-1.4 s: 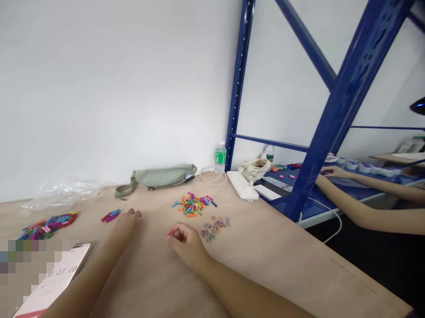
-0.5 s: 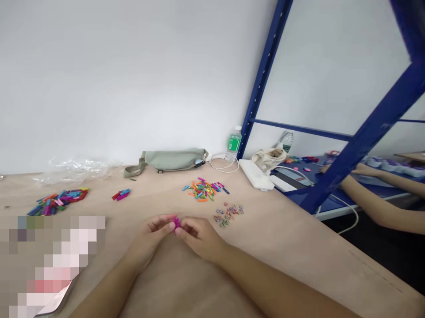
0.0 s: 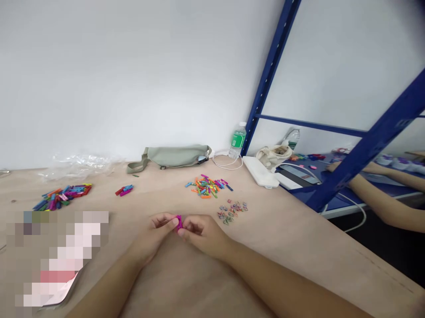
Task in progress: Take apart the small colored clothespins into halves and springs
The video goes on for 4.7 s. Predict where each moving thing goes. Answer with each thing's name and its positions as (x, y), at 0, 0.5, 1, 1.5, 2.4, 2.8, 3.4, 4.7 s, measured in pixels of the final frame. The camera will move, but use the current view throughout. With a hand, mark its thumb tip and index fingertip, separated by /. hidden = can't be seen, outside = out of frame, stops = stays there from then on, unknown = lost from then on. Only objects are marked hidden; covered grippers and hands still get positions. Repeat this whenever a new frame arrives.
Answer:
magenta clothespin: (179, 222) (178, 229) (180, 231) (178, 240) (183, 225) (182, 228) (183, 221) (183, 225)
left hand: (178, 220)/(181, 222) (178, 225)/(179, 227) (179, 228)/(182, 230) (178, 238)/(178, 238) (179, 229)/(183, 223) (179, 230)/(181, 228) (177, 223)/(178, 224) (181, 229)/(184, 226)
right hand: (180, 230)/(186, 236) (181, 236)/(186, 241) (185, 236)/(187, 242) (185, 247)/(184, 250) (183, 234)/(189, 240) (183, 234)/(187, 242) (184, 226)/(188, 238) (187, 226)/(184, 225)

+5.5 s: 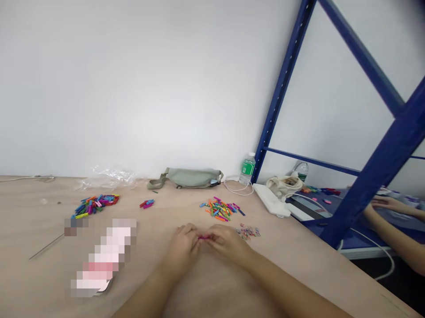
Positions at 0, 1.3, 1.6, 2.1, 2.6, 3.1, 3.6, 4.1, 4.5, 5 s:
blue clothespin: (149, 201) hidden (184, 220) (201, 238) (205, 237) (203, 240) (201, 244) (200, 247) (202, 252) (200, 251)
left hand: (200, 240)/(205, 236) (157, 206)/(163, 202) (185, 219)/(183, 211) (202, 239)/(199, 232) (203, 239)/(204, 231) (201, 237)/(202, 237) (200, 236)/(201, 243) (200, 240)/(201, 247) (201, 247)/(202, 250) (199, 241)/(202, 242)
right hand: (210, 238)/(205, 238) (210, 241)/(207, 231) (209, 239)/(208, 228) (208, 244)/(208, 240) (208, 238)/(207, 238) (204, 245)/(210, 252) (203, 251)/(210, 266) (204, 255)/(205, 268) (207, 260)/(205, 268) (207, 261)/(208, 267)

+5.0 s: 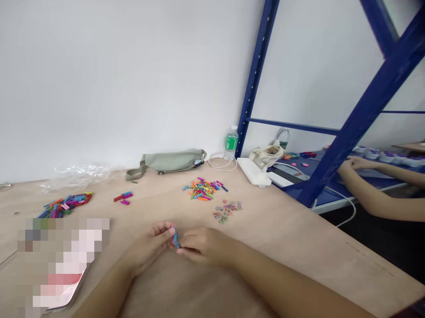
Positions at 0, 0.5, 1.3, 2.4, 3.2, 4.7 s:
blue clothespin: (176, 239) (170, 224) (180, 239) (185, 254) hidden hidden
left hand: (174, 229)/(178, 229) (168, 218)/(173, 218) (179, 231)/(183, 230) (183, 242)/(184, 239) (168, 219)/(171, 218) unknown
right hand: (182, 248)/(186, 253) (194, 193)/(200, 202) (183, 234)/(182, 244) (198, 236)/(197, 249) (174, 229)/(173, 226) (185, 220)/(184, 218)

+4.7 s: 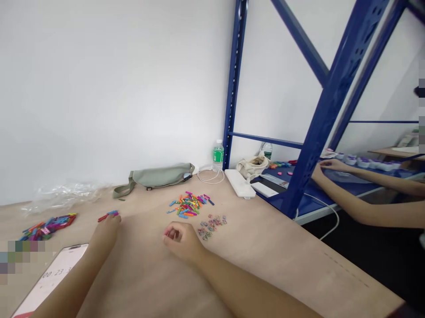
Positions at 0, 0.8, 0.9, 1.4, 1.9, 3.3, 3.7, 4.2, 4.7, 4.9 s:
magenta clothespin: hidden (151, 242) (150, 241) (147, 247) (146, 252) (132, 239) (130, 242) (128, 260) (134, 253) (133, 249)
right hand: (166, 238)/(165, 237) (157, 246)/(160, 251) (157, 245)/(159, 250) (153, 254)/(159, 264) (153, 262)/(156, 263) (176, 214)/(184, 221) (150, 233)/(154, 236) (162, 249)/(163, 253) (190, 230)/(195, 236) (152, 253)/(154, 239)

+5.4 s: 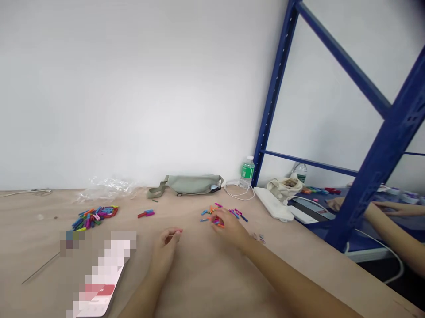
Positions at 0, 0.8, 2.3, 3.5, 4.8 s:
red clothespin: (141, 215) hidden (199, 260) (192, 253) (195, 254)
left hand: (180, 231)/(182, 230) (158, 216)/(156, 211) (206, 249)/(212, 261) (197, 242)/(199, 244) (200, 244)/(201, 247)

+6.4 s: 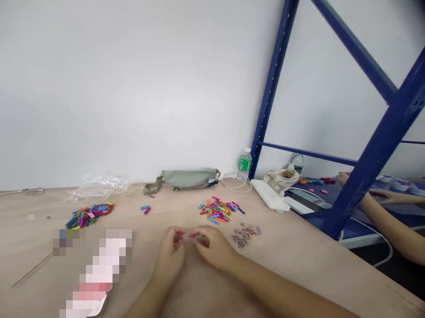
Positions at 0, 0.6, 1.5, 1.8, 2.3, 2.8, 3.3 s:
magenta clothespin: (147, 210) (162, 223) (191, 249) (191, 247) (192, 252) (192, 255) (193, 252)
left hand: (184, 239)/(185, 231) (158, 217)/(161, 217) (197, 244)/(199, 243) (195, 242)/(198, 242) (197, 242)/(201, 252) (196, 245)/(199, 251) (195, 242)/(197, 247)
right hand: (199, 238)/(190, 233) (204, 246)/(207, 251) (200, 251)/(197, 251) (197, 254)/(203, 259) (198, 257)/(199, 269) (201, 261)/(202, 268) (200, 255)/(204, 266)

